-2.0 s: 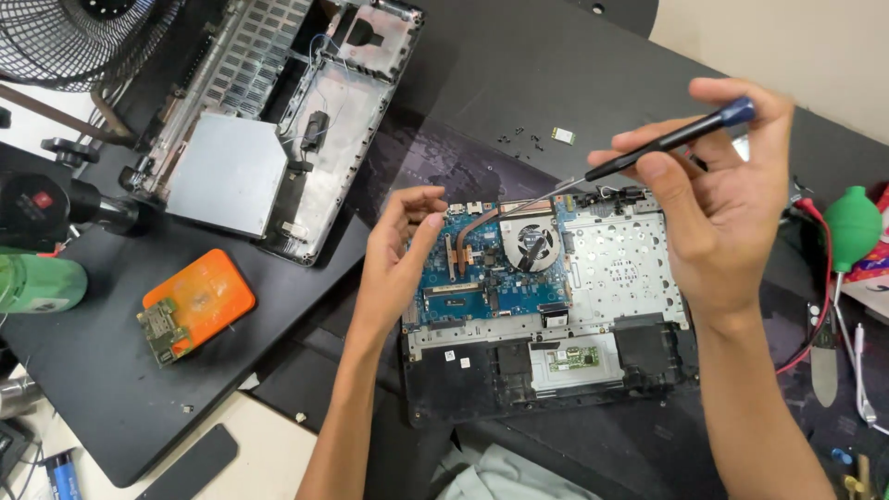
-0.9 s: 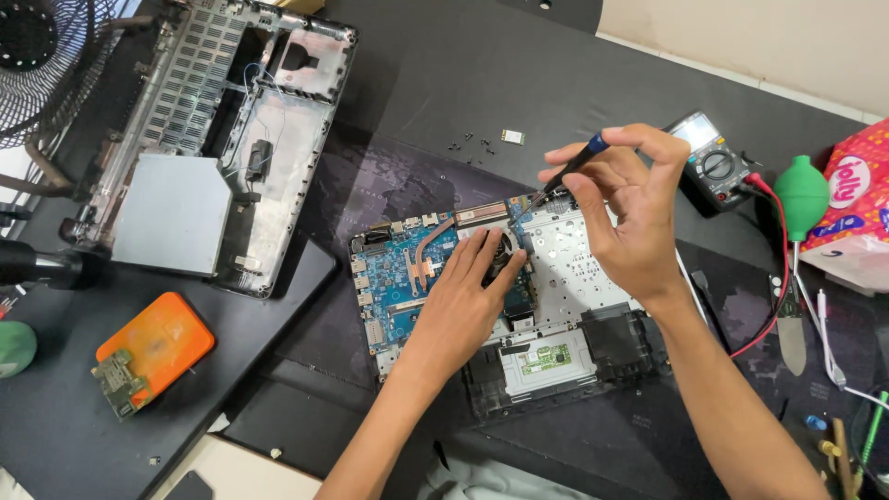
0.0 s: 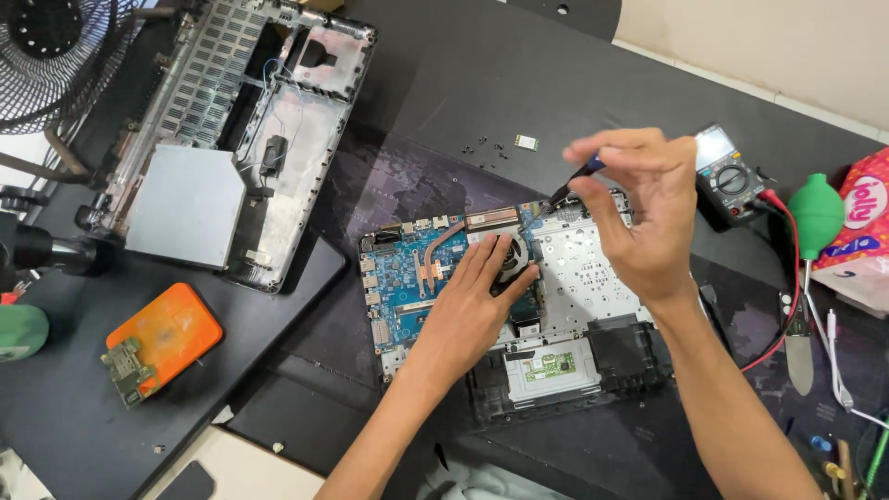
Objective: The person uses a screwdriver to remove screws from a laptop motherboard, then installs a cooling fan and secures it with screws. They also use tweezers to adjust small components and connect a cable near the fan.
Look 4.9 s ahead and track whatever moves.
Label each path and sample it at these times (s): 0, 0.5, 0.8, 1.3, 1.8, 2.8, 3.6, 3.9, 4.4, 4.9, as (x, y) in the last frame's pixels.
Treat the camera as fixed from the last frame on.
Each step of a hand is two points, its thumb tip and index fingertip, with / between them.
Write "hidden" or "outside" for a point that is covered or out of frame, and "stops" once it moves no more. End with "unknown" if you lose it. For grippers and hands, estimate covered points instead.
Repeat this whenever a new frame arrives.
black precision screwdriver with blue cap: (565, 190) (625, 153) (565, 149) (580, 156) (586, 185) (581, 185) (570, 190) (603, 169) (713, 129) (659, 102)
small white wireless card: (526, 142) (526, 142) (526, 142) (540, 177) (555, 208) (552, 213) (545, 214) stops
left hand: (495, 301)/(534, 265) (500, 300)/(539, 268) (510, 305)/(539, 262) (512, 302)/(520, 258) (514, 304)/(516, 257) (513, 304)/(516, 257) (511, 303)/(518, 260) (508, 272)/(521, 223) (465, 166)/(469, 153) (442, 168)/(471, 131)
right hand: (578, 175)/(621, 156) (616, 136)/(655, 87) (533, 153)/(544, 125) (546, 182)/(551, 167) (559, 205)/(555, 202) (556, 205)/(552, 202) (553, 204)/(547, 199) (558, 186)/(561, 173) (717, 115)/(730, 75) (663, 103)/(670, 80)

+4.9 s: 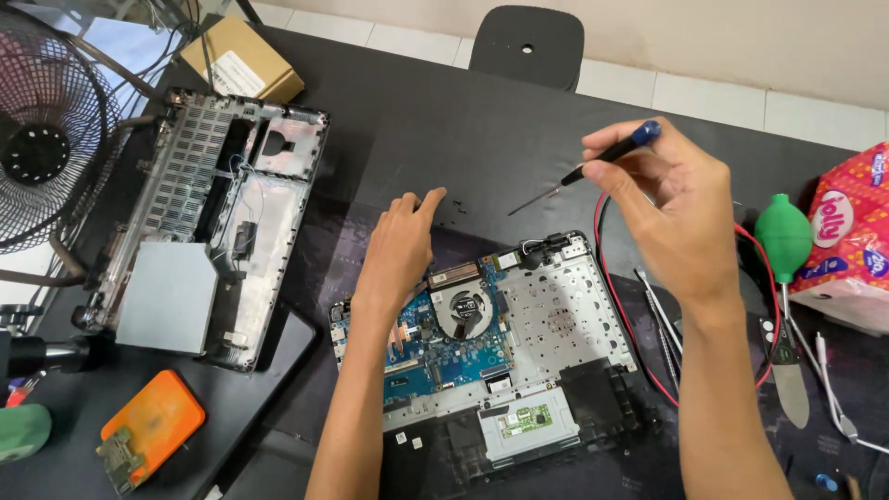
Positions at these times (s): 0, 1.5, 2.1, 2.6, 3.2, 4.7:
black precision screwdriver with blue cap: (586, 168) (524, 198) (559, 175) (583, 166) (566, 173) (573, 206)
tiny black screw: hidden hidden hidden (435, 197) (424, 206) (514, 258)
left hand: (416, 229)/(439, 193) (424, 231)/(434, 222) (443, 229)/(437, 222) (416, 202)/(425, 203) (423, 212)/(427, 213) (485, 239)/(478, 226)
right hand: (589, 168)/(593, 148) (530, 200)/(530, 184) (562, 175)/(564, 156) (621, 158)/(626, 145) (604, 161)/(614, 149) (587, 201)/(589, 174)

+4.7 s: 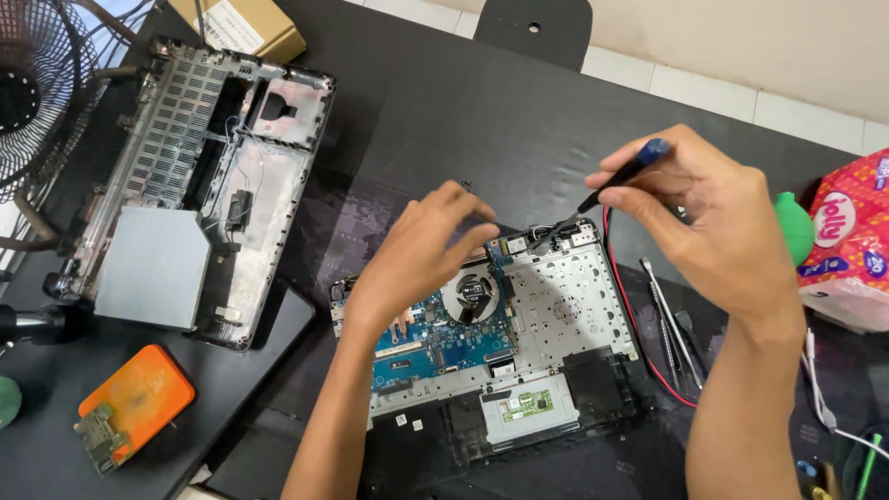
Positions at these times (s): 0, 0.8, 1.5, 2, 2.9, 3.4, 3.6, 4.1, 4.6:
black precision screwdriver with blue cap: (597, 196) (578, 196) (575, 198) (572, 209) (569, 214) (581, 221) (573, 217) (571, 214) (638, 206)
left hand: (494, 226)/(486, 211) (476, 266)/(517, 246) (518, 253)/(509, 254) (501, 246)/(513, 244) (504, 250)/(504, 258) (486, 259)/(518, 249) (476, 263)/(516, 246) (498, 273)/(507, 252) (486, 345)/(490, 320)
right hand: (612, 191)/(617, 162) (585, 193)/(596, 175) (569, 190)/(609, 141) (591, 183)/(637, 174) (574, 201)/(632, 179) (602, 203)/(646, 194) (588, 197)/(633, 189) (584, 194)/(624, 183) (683, 200)/(728, 161)

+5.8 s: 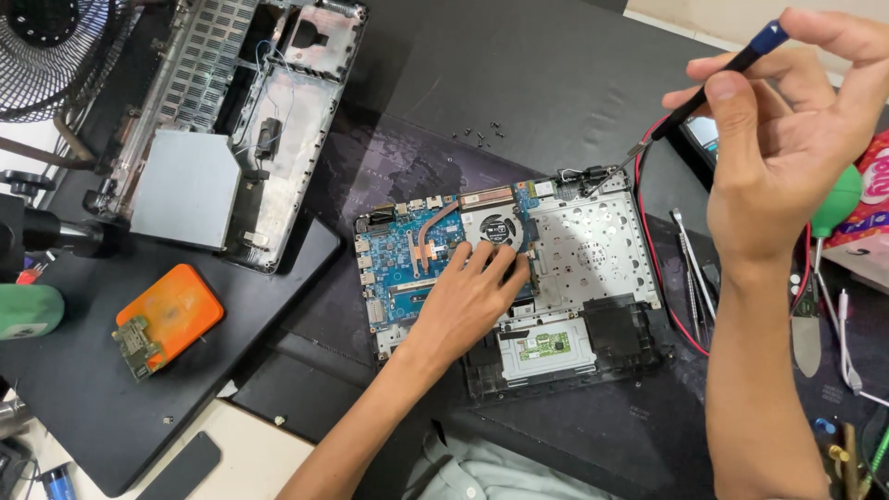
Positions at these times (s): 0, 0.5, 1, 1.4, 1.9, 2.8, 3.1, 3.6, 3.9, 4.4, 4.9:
black precision screwdriver with blue cap: (681, 114) (684, 113) (690, 115) (677, 116) (684, 106) (680, 107) (682, 113) (684, 131) (572, 227) (561, 217) (549, 207)
left hand: (503, 286)/(517, 258) (495, 273)/(522, 253) (523, 271)/(529, 258) (527, 258)/(526, 253) (522, 265)/(522, 256) (522, 254)/(525, 245) (523, 259)/(518, 251) (522, 262)/(518, 251) (478, 274)/(475, 249) (461, 298)/(455, 273) (458, 299)/(453, 277)
right hand: (730, 108)/(789, 51) (734, 105)/(790, 61) (722, 112)/(769, 70) (720, 113)/(766, 65) (733, 104)/(781, 60) (748, 110)/(812, 48) (741, 109)/(810, 46) (712, 124)/(785, 45) (541, 213)/(533, 187) (547, 252)/(511, 249) (547, 249)/(504, 252)

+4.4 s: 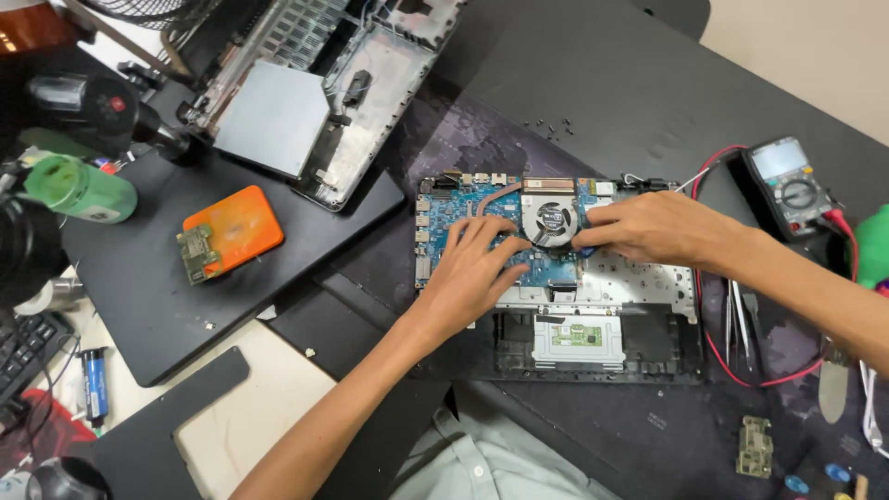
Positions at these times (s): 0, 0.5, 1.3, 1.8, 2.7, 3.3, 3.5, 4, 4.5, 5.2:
black precision screwdriver with blue cap: (632, 215) (621, 205) (151, 402) outside outside outside outside outside outside outside
black computer mouse: (67, 481) (67, 481) (67, 481) outside (78, 486) (83, 469) (85, 469) (72, 478) stops
left hand: (523, 268)/(523, 244) (520, 269)/(520, 247) (192, 401)/(187, 366) outside outside outside outside outside outside outside
right hand: (610, 247)/(574, 237) (609, 245)/(564, 240) (125, 408)/(104, 378) outside outside outside outside outside outside outside

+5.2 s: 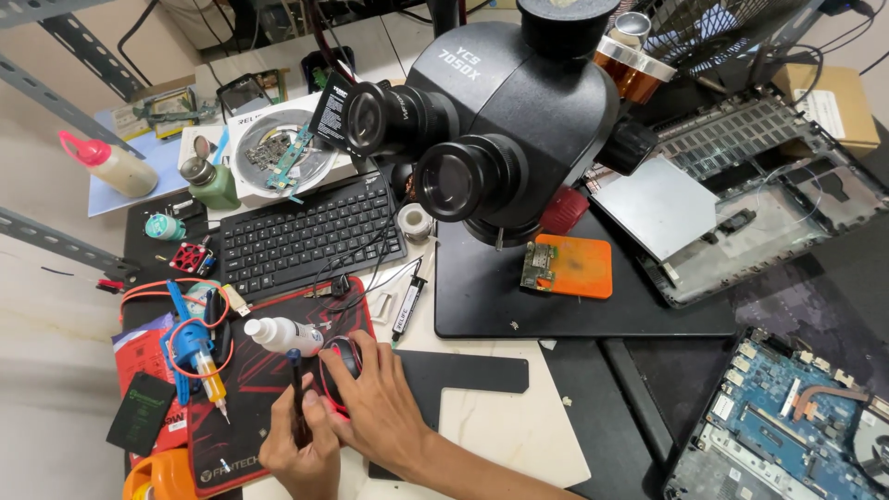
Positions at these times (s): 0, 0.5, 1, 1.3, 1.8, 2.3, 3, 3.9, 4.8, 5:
black precision screwdriver with blue cap: (299, 400) (305, 397) (305, 400) (305, 402) (306, 407) (343, 412) (572, 385) outside outside outside
left hand: (308, 392)/(303, 377) (315, 391)/(307, 374) (315, 391)/(307, 375) (315, 392)/(307, 376) (315, 399)/(308, 383) (354, 401)/(349, 386) (556, 405)/(551, 389) outside (868, 362)/outside outside
right hand: (331, 412)/(326, 353) (326, 409)/(318, 350) (328, 409)/(320, 353) (326, 410)/(322, 357) (326, 416)/(326, 358) (455, 427)/(450, 390) (602, 376)/(590, 365) outside outside outside

